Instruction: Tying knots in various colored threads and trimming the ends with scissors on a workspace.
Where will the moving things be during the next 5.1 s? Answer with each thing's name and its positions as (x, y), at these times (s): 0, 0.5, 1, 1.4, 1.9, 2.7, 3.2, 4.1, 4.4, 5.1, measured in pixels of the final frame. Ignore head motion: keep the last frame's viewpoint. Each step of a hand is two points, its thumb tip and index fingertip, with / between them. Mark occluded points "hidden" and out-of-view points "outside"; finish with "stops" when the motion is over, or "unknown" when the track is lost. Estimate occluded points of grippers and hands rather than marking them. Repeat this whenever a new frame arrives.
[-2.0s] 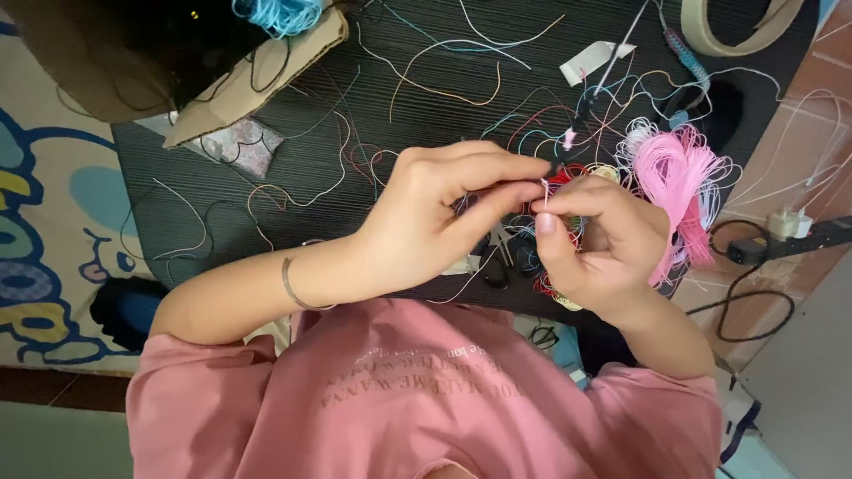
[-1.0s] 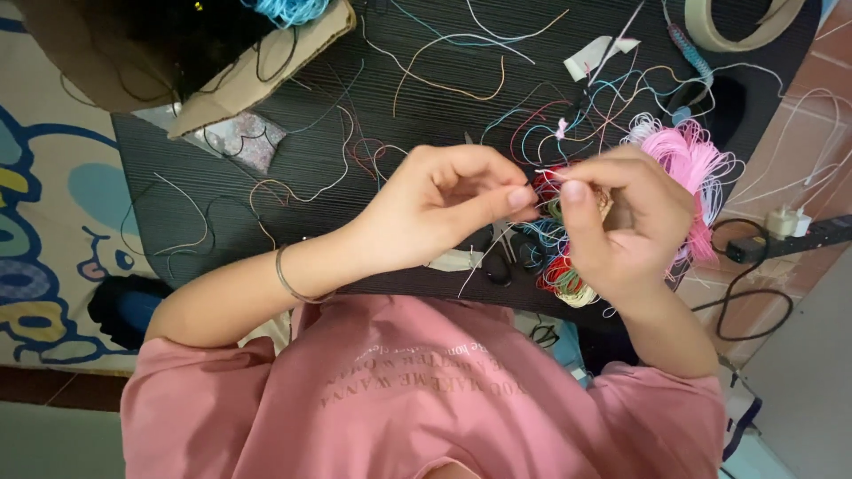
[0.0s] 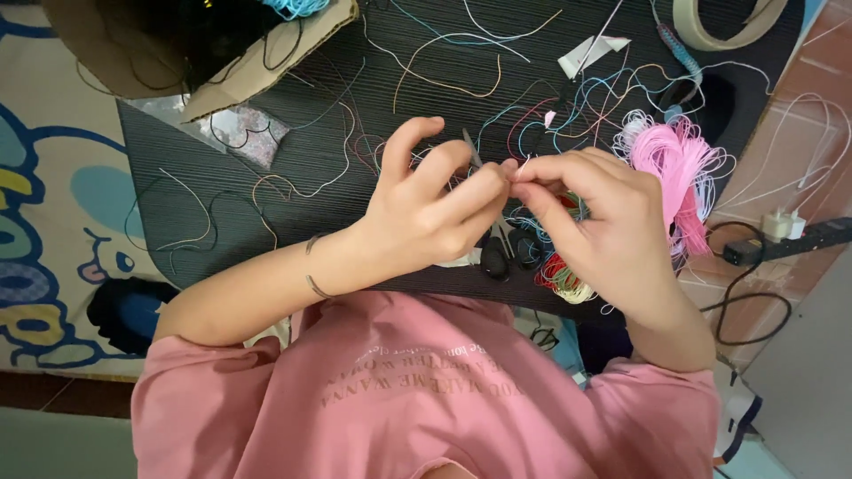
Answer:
black and pink knotted cord: (539, 137) (554, 137) (543, 133) (530, 139) (537, 140) (544, 144) (576, 144) (554, 145) (571, 146) (554, 134)
left hand: (506, 170)/(495, 175) (509, 201)/(508, 202) (495, 206)/(493, 219) (485, 228)/(490, 240) (487, 230)/(489, 226) (483, 245)/(465, 253) (560, 192)/(568, 169) (527, 209)/(516, 214) (534, 206)/(521, 205) (517, 195)/(514, 198)
right hand: (520, 184)/(518, 179) (572, 193)/(560, 183) (456, 308)/(459, 303) (529, 231)/(514, 195) (526, 152)/(534, 159) (580, 154)/(579, 154) (567, 202)/(573, 200) (566, 157)/(560, 164) (592, 194)/(580, 199) (587, 196)/(576, 205)

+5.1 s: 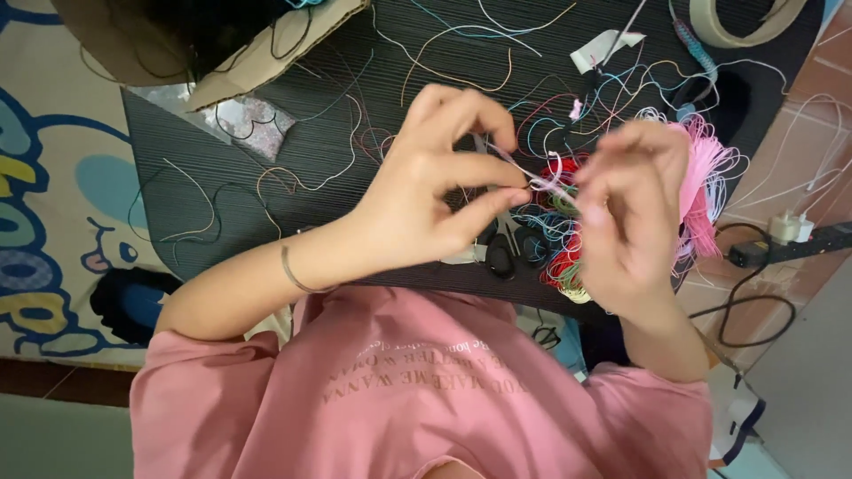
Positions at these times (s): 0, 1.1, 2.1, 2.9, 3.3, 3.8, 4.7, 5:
black and pink knotted cord: (566, 130) (543, 136) (542, 144) (549, 141) (544, 137) (544, 134) (552, 137) (565, 135)
left hand: (527, 193)/(523, 195) (497, 215)/(501, 218) (497, 218)/(481, 223) (526, 180)/(537, 176) (513, 177)/(516, 174) (510, 174)/(516, 170) (500, 163)/(520, 177) (527, 176)/(524, 184)
right hand: (598, 195)/(586, 204) (512, 193)/(519, 197) (513, 190)/(520, 196) (530, 181)/(546, 166) (526, 176)/(527, 165) (536, 151)/(543, 156) (555, 163)/(570, 144) (564, 163)/(566, 163)

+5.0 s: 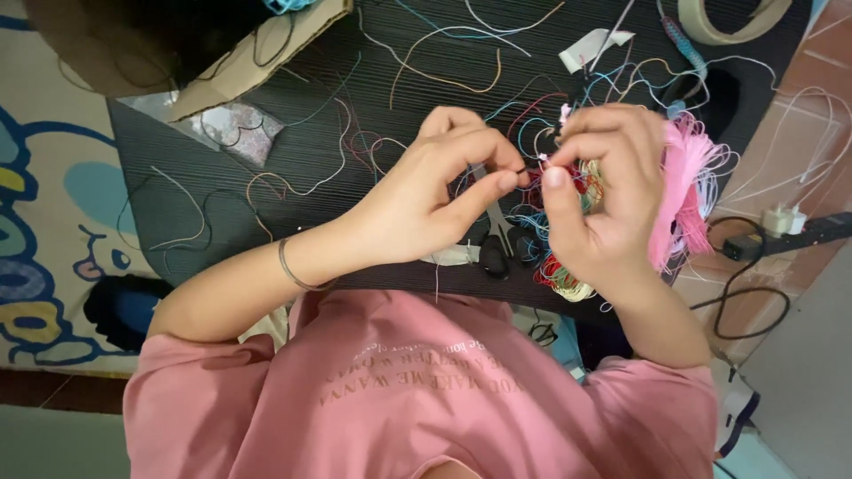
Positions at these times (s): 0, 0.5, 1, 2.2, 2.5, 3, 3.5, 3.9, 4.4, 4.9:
black and pink knotted cord: (554, 136) (544, 136) (537, 134) (541, 123) (539, 136) (537, 122) (538, 130) stops
left hand: (517, 178)/(515, 185) (505, 193)/(509, 196) (491, 164)/(503, 168) (496, 200)/(504, 181) (505, 216)/(505, 215) (485, 170)/(472, 185) (495, 202)/(493, 202) (486, 212)/(477, 213) (498, 216)/(492, 221) (481, 160)/(469, 180)
right hand: (554, 164)/(556, 164) (582, 180)/(573, 202) (533, 199)/(512, 201) (561, 184)/(538, 176) (553, 162)/(543, 161) (507, 188)/(496, 159) (566, 226)/(554, 223) (526, 192)/(521, 166) (521, 173)/(489, 153) (519, 178)/(496, 161)

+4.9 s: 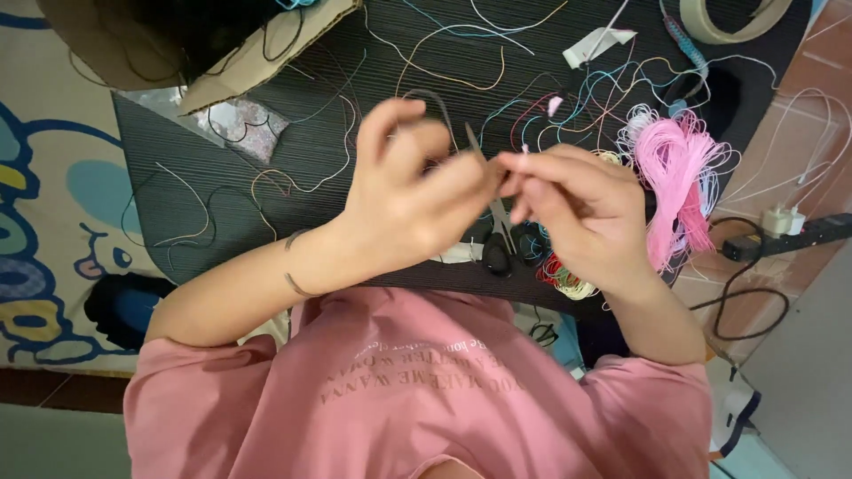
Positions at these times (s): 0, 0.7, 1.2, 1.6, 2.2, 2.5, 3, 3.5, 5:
left hand: (489, 158)/(476, 178) (498, 177)/(477, 182) (499, 180)/(492, 186) (504, 206)/(497, 211) (488, 202)/(484, 210) (489, 215)/(490, 224) (502, 200)/(508, 174) (509, 203)/(513, 207) (528, 180)/(535, 160)
right hand: (525, 177)/(503, 160) (514, 179)/(502, 161) (558, 190)/(550, 201) (553, 237)/(563, 193) (460, 287)/(462, 278) (512, 282)/(500, 240) (508, 175)/(511, 179) (527, 177)/(527, 187) (527, 165)/(535, 176)

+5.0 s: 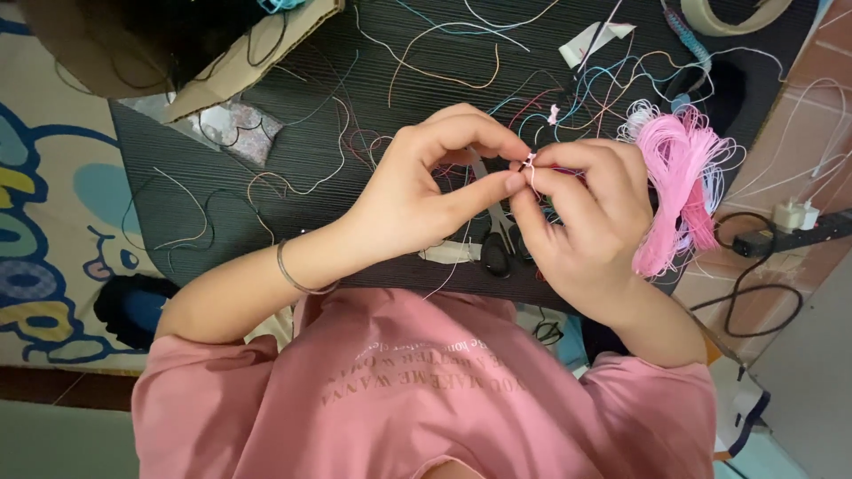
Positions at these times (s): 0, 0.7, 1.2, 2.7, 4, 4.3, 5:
black and pink knotted cord: (542, 136) (535, 128) (572, 128) (587, 45) (516, 56) (530, 63) (534, 69)
left hand: (522, 179)/(529, 160) (508, 166)/(514, 160) (542, 166)/(552, 159) (523, 137)/(537, 134) (507, 104)/(518, 97) (516, 111)/(528, 98) (522, 109)/(539, 89)
right hand: (521, 164)/(530, 175) (540, 160)/(536, 132) (631, 72)/(597, 27) outside (745, 44)/(801, 11) outside (510, 147)/(551, 91)

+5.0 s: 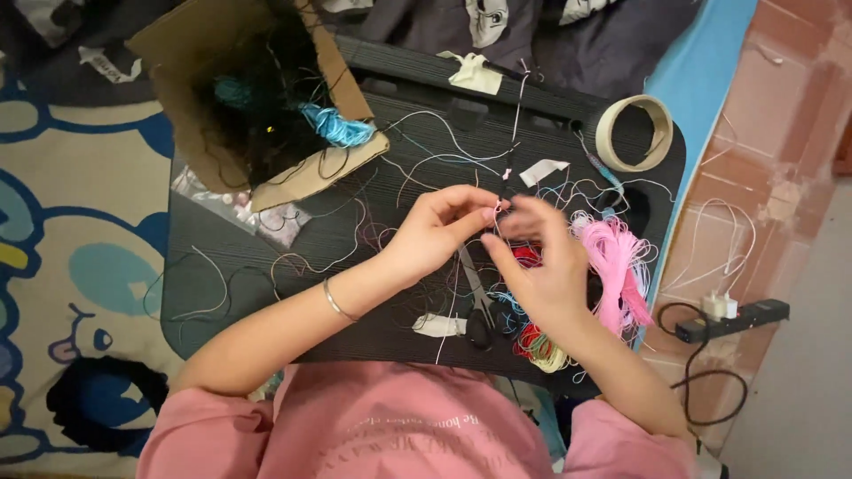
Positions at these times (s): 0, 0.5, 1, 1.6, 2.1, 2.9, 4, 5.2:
black and pink knotted cord: (503, 186) (503, 190) (506, 194) (506, 193) (502, 195) (512, 204) (496, 206) (489, 202)
left hand: (496, 212)/(508, 199) (490, 216)/(505, 196) (493, 219)/(506, 213) (482, 219)/(501, 206) (482, 222)/(490, 224) (496, 240)/(494, 255) (476, 236)/(474, 242) (470, 241)/(473, 247)
right hand: (490, 238)/(517, 201) (525, 204)/(525, 198) (530, 190)/(536, 192) (524, 195)/(521, 189) (519, 191)/(516, 200) (522, 216)/(518, 228) (492, 353)/(498, 337) (482, 236)/(482, 231)

